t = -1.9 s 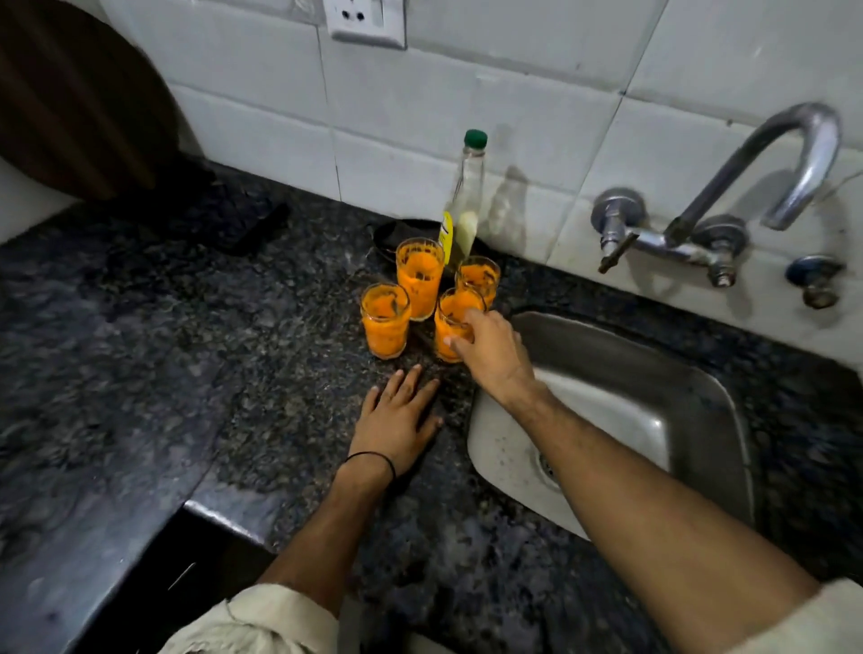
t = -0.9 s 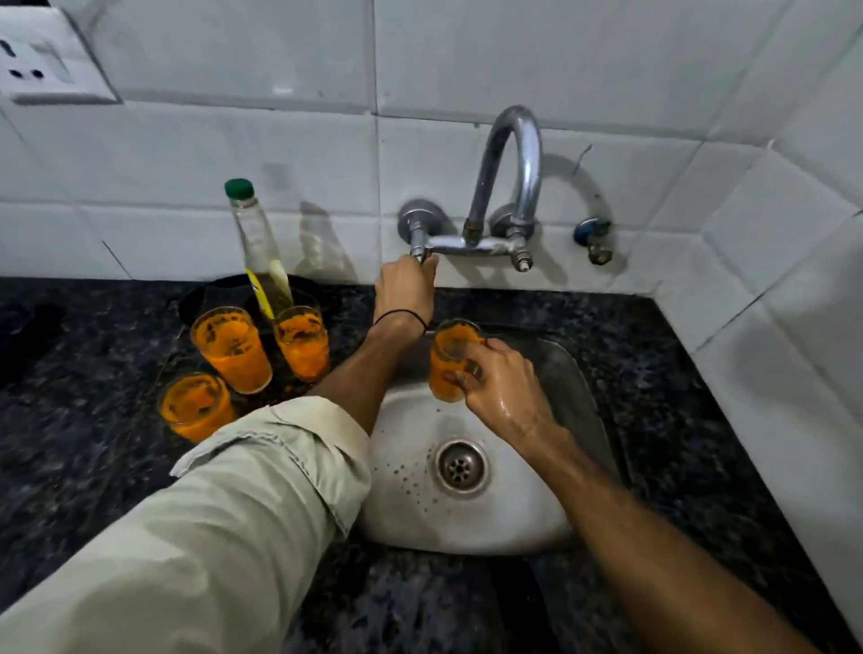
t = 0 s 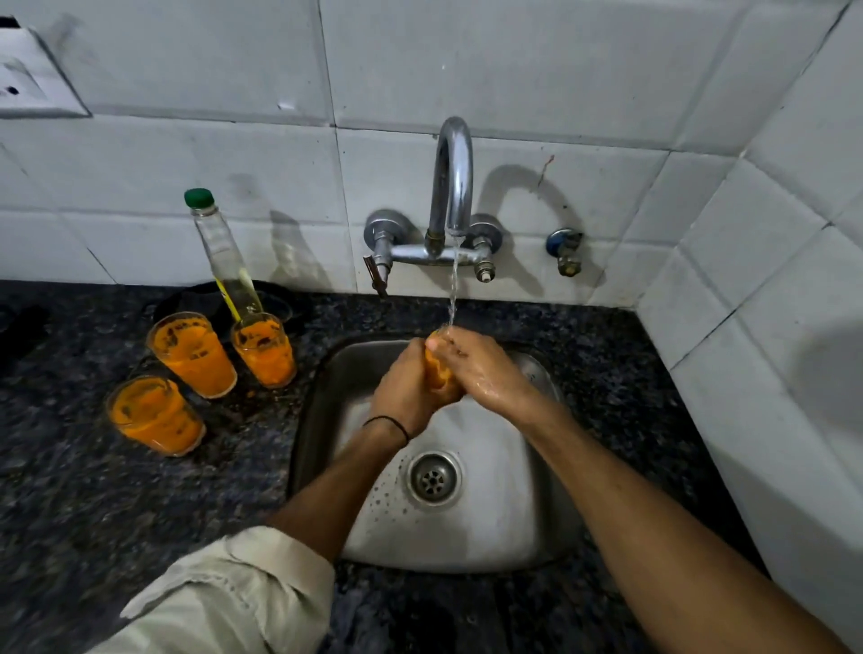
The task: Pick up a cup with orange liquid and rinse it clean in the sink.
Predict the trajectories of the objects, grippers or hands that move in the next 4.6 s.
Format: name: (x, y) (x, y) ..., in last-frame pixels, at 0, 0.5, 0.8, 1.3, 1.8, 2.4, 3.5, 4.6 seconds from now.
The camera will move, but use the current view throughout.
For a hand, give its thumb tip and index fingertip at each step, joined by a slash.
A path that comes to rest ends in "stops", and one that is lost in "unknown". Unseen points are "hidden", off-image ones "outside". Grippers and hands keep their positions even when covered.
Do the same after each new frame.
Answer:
small glass tumbler: (440, 367) (438, 390) (447, 377) (440, 378) (434, 371) (436, 348) (425, 351) (447, 351)
left hand: (464, 383)/(439, 349) (465, 376)/(461, 367) (474, 372)/(464, 355) (470, 378)/(461, 356) (463, 379)/(458, 350) (461, 360)/(440, 339) (438, 348)/(442, 337) (456, 373)/(453, 346)
right hand: (429, 339)/(430, 361) (433, 333)/(437, 361) (436, 318)/(451, 348) (428, 330)/(436, 354) (437, 350)/(438, 363) (414, 331)/(426, 352) (419, 357)/(409, 357) (448, 374)/(440, 370)

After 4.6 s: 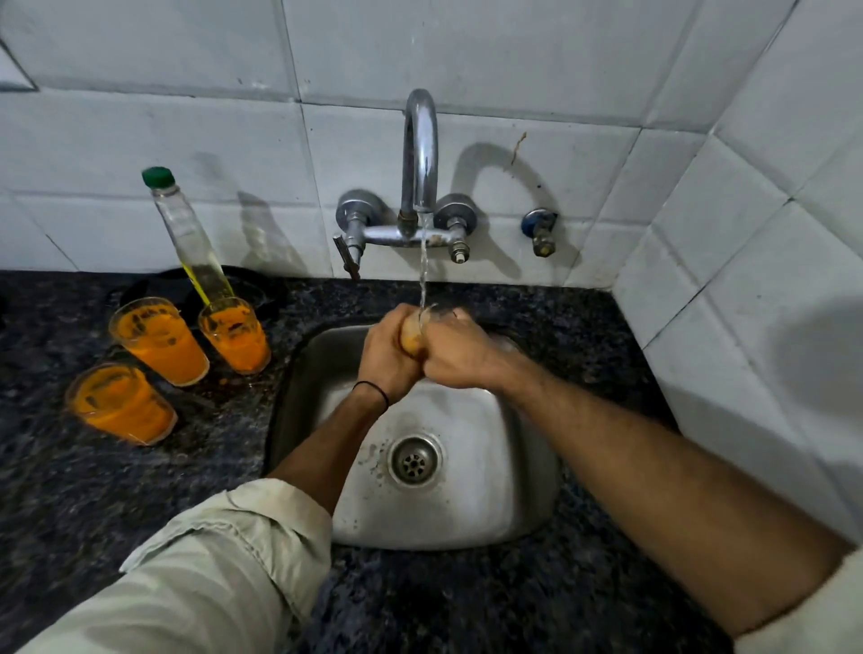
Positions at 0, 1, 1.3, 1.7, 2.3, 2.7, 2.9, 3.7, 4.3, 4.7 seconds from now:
small glass tumbler: (421, 332) (408, 337) (410, 333) (406, 341) (406, 345) (402, 349) (399, 351) (403, 354) (409, 373) (395, 370)
left hand: (430, 353)/(427, 327) (425, 373)/(418, 331) (429, 348)/(407, 318) (384, 322)/(423, 336) (402, 327)/(431, 341) (394, 338)/(427, 356) (392, 333)/(412, 336) (389, 340)/(413, 353) (380, 342)/(393, 346) (384, 355)/(401, 351)
right hand: (423, 355)/(415, 351) (447, 357)/(424, 360) (381, 298)/(397, 334) (392, 307)/(401, 334) (412, 359)/(410, 367) (418, 381)/(399, 381) (395, 364)/(394, 361) (410, 381)/(388, 366) (404, 342)/(395, 361) (398, 370)/(382, 369)

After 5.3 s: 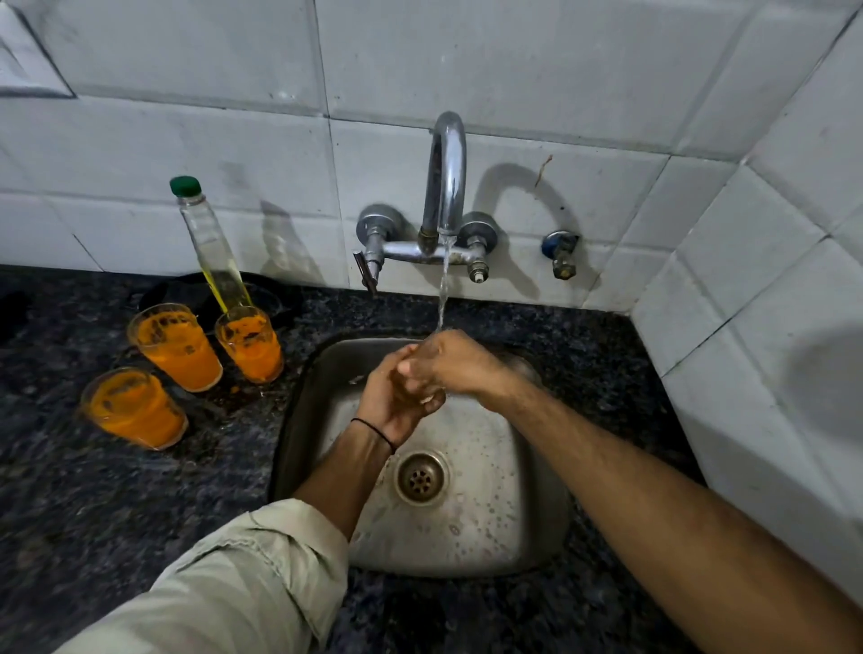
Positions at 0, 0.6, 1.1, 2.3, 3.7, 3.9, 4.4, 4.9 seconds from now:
left hand: (413, 352)/(433, 350) (413, 361)/(439, 376) (410, 366)/(438, 374) (393, 343)/(409, 357) (392, 362)/(408, 374) (402, 358)/(413, 365) (410, 361)/(442, 387) (409, 373)/(438, 384)
right hand: (402, 372)/(405, 378) (419, 394)/(400, 390) (422, 396)/(405, 386) (414, 399)/(392, 382) (462, 399)/(431, 390) (416, 389)/(415, 391) (426, 404)/(414, 409) (429, 406)/(401, 404)

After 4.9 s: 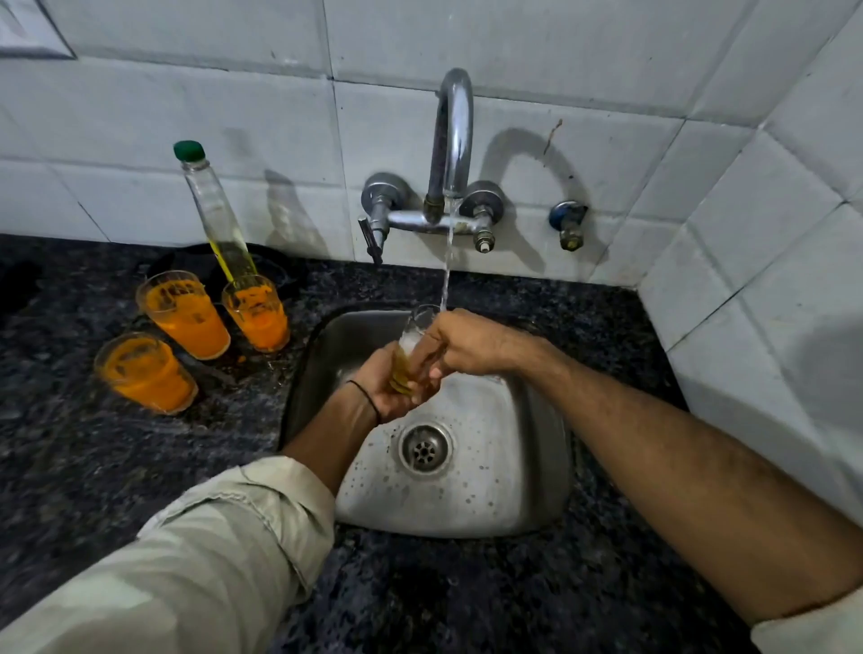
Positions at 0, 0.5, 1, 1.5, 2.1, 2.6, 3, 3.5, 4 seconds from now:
small glass tumbler: (414, 352) (436, 354) (422, 382) (442, 376) (429, 362) (421, 345) (428, 343) (424, 340) (418, 347)
left hand: (413, 342)/(442, 352) (433, 302)/(434, 304) (423, 351)/(437, 360) (465, 365)/(447, 335) (460, 368)/(455, 349) (450, 359)/(458, 341) (457, 345)/(456, 327) (452, 354)/(460, 339) (443, 352)/(449, 348)
right hand: (433, 373)/(405, 371) (446, 329)/(425, 332) (407, 336)/(413, 356) (408, 314)/(427, 346) (412, 320)/(419, 349) (404, 322)/(439, 344) (404, 290)/(429, 326) (408, 300)/(428, 332) (401, 302)/(429, 334)

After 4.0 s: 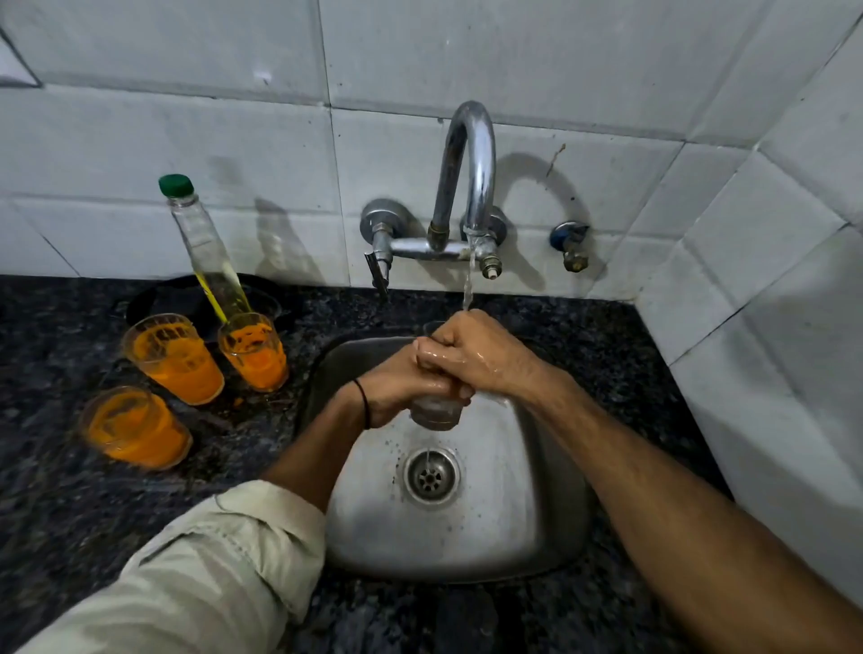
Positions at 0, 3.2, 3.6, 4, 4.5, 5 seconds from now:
small glass tumbler: (437, 387) (450, 390) (430, 352) (439, 354) (451, 371) (435, 359)
right hand: (417, 341)/(450, 374) (431, 329)/(450, 367) (450, 387)/(425, 385) (431, 378)/(425, 383) (479, 393)/(446, 384) (414, 363)/(408, 372)

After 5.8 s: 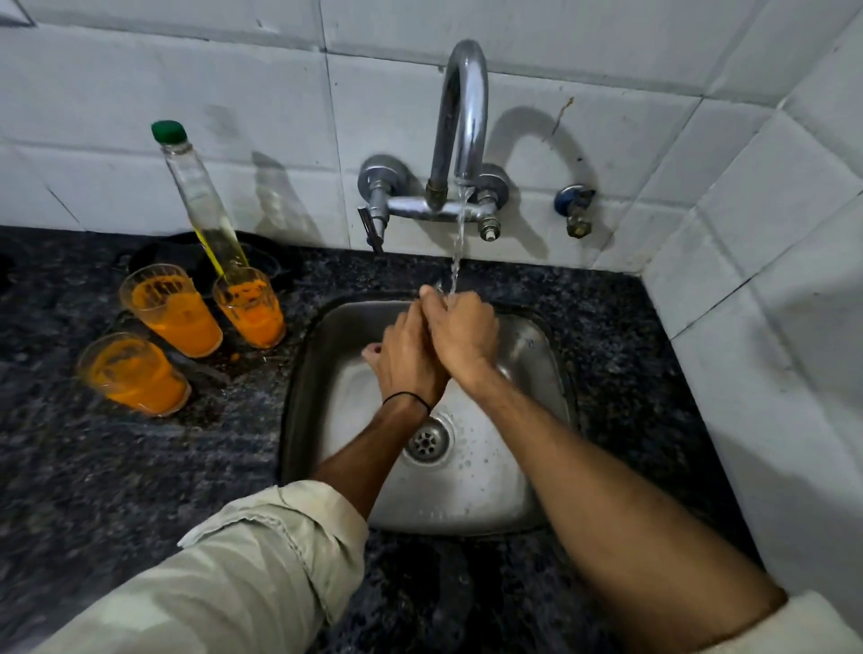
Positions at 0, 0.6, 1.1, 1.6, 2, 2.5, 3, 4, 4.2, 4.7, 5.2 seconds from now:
small glass tumbler: (437, 321) (445, 364) (434, 339) (456, 340) (434, 365) (430, 371) (439, 374) (447, 353) (450, 338) (430, 324) (433, 336)
left hand: (449, 332)/(437, 313) (472, 356)/(463, 345) (459, 355)/(448, 332) (465, 357)/(452, 325) (440, 320)/(456, 363) (403, 327)/(457, 366) (415, 334)/(464, 369) (431, 305)/(466, 339) (439, 303)/(470, 322) (422, 302)/(449, 306) (430, 319)/(453, 325)
right hand: (425, 284)/(432, 329) (419, 311)/(434, 328) (413, 302)/(426, 336) (448, 308)/(441, 324) (429, 317)/(425, 325) (415, 310)/(418, 322) (435, 312)/(435, 325) (431, 289)/(448, 332) (419, 299)/(440, 333) (427, 339)/(413, 331) (416, 324)/(427, 338)

